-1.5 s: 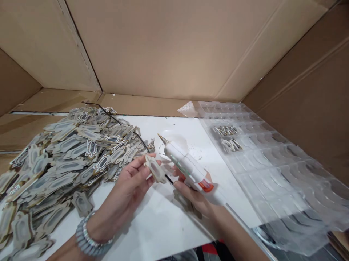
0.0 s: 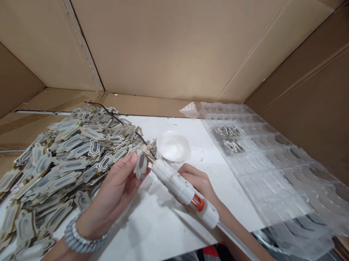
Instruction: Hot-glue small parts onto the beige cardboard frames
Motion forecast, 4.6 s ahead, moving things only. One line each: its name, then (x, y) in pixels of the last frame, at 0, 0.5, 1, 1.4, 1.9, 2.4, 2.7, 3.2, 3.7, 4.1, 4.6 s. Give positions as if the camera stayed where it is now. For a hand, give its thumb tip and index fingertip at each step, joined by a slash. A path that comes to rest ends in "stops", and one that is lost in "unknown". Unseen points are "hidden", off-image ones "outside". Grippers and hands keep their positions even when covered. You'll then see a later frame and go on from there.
white hot glue gun: (181, 189) (182, 190) (183, 189) (183, 188) (186, 185) (193, 176) (194, 175) (197, 172) (197, 171) (190, 182) (178, 186)
beige cardboard frame: (142, 162) (141, 162) (141, 162) (141, 162) (145, 164) (122, 148) (119, 149) (120, 149) (120, 149) hidden hidden
beige cardboard frame: hidden hidden hidden hidden hidden hidden hidden (186, 200) (180, 196) (145, 156) (141, 153)
left hand: (139, 153)/(145, 151) (140, 153)/(145, 150) (140, 154)/(146, 150) (140, 154)/(146, 154) (146, 157)/(151, 157) (128, 150)/(121, 132) (127, 150)/(117, 128) (180, 208)/(190, 203) (177, 200)/(180, 198) (142, 167)/(147, 165) (137, 159)/(140, 159)
right hand: (171, 191)/(176, 198) (173, 191)/(179, 196) (175, 190)/(182, 196) (177, 190)/(182, 195) (176, 185)/(184, 193) (181, 177)/(192, 188) (181, 174)/(191, 185) (183, 173)/(188, 175) (183, 171)/(188, 175) (181, 182)/(187, 190) (179, 185)/(183, 193)

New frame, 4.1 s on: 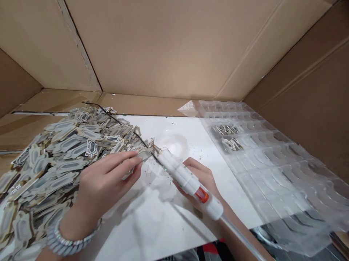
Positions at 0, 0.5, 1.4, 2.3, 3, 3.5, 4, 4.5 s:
white hot glue gun: (187, 181) (176, 185) (174, 184) (174, 182) (185, 172) (191, 162) (185, 178) (175, 189)
beige cardboard frame: (142, 156) (138, 153) (138, 154) (138, 153) (162, 180) (165, 174) (127, 157) (134, 161)
left hand: (140, 167)/(144, 164) (134, 159)/(137, 158) (135, 160)/(137, 160) (133, 160)/(137, 160) (158, 184)/(158, 179) (167, 184)/(162, 170) (120, 148)/(134, 145) (134, 151)/(142, 150)
right hand: (178, 181)/(185, 189) (177, 184)/(181, 191) (177, 184)/(179, 191) (177, 183)/(181, 190) (168, 183)/(172, 180) (172, 179)/(170, 168) (171, 184)/(173, 186) (171, 186)/(174, 195)

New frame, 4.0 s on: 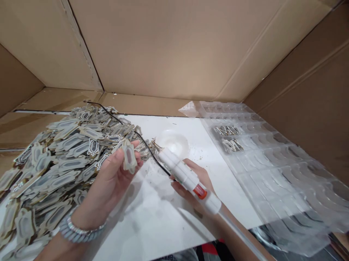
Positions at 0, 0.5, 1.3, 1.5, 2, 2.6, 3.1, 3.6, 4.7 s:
white hot glue gun: (186, 178) (176, 189) (176, 188) (176, 188) (177, 187) (187, 181) (196, 171) (202, 171) (203, 161)
beige cardboard frame: (129, 156) (136, 160) (136, 161) (135, 162) (136, 162) (138, 162) (134, 171) (132, 184) hidden
left hand: (123, 147)/(136, 144) (136, 150)/(144, 150) (138, 148)/(143, 145) (137, 149)/(143, 143) (137, 148)/(142, 144) (140, 151)/(144, 145) (134, 157)/(147, 149) (129, 170)/(148, 159) (173, 201)/(176, 204)
right hand: (172, 183)/(174, 185) (172, 185)/(175, 194) (173, 187)/(178, 194) (174, 186)/(178, 195) (173, 187)/(178, 194) (177, 179)/(183, 188) (183, 175)/(188, 182) (182, 172)/(190, 184) (185, 165)/(193, 179)

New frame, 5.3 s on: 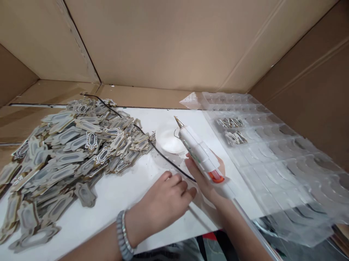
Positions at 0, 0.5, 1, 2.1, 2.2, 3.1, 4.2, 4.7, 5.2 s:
white hot glue gun: (202, 154) (202, 155) (199, 154) (196, 161) (195, 161) (181, 182) (180, 180) (180, 176) (183, 164)
beige cardboard frame: hidden (175, 190) (157, 170) (147, 159) (145, 159) (134, 150) (135, 149) (135, 150) (157, 177)
left hand: (189, 200)/(189, 194) (170, 189)/(171, 190) (156, 180)/(156, 166) (142, 165)/(149, 161) (141, 164)/(147, 159) (132, 159)/(132, 158) (132, 158)/(132, 158) (132, 160)/(135, 161) (153, 182)/(147, 174)
right hand: (185, 157)/(189, 167) (185, 158)/(190, 166) (183, 157)/(186, 163) (181, 164)/(184, 170) (180, 165)/(183, 169) (175, 181)/(182, 186) (178, 178)/(183, 185) (178, 177)/(183, 183) (163, 181)/(167, 171)

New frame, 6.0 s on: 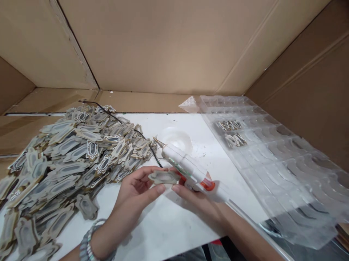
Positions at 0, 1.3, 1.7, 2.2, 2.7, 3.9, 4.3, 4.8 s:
white hot glue gun: (189, 168) (183, 192) stops
beige cardboard frame: (165, 178) (138, 166) stops
left hand: (165, 183)/(164, 170) (139, 160)/(146, 166) (137, 160)/(147, 163) (135, 160)/(144, 163) (137, 160)/(146, 164) stops
right hand: (170, 183)/(173, 177) (177, 183)/(179, 192) (178, 182)/(179, 193) (178, 183)/(180, 194) (178, 183)/(182, 194) (179, 183)/(184, 195) stops

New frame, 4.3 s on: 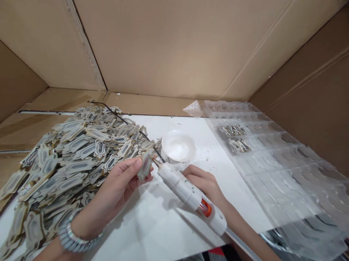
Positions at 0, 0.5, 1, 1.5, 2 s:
white hot glue gun: (189, 194) (189, 194) (190, 193) (195, 188) (202, 169)
beige cardboard frame: (145, 166) (145, 166) (145, 166) (153, 170) (103, 144)
left hand: (146, 161)/(152, 165) (146, 161)/(152, 164) (146, 160)/(152, 163) (155, 168)/(156, 167) (109, 145)/(99, 141)
right hand: (182, 186)/(189, 198) (183, 187)/(190, 197) (183, 185)/(191, 196) (186, 182)/(188, 191) (190, 171)/(195, 177)

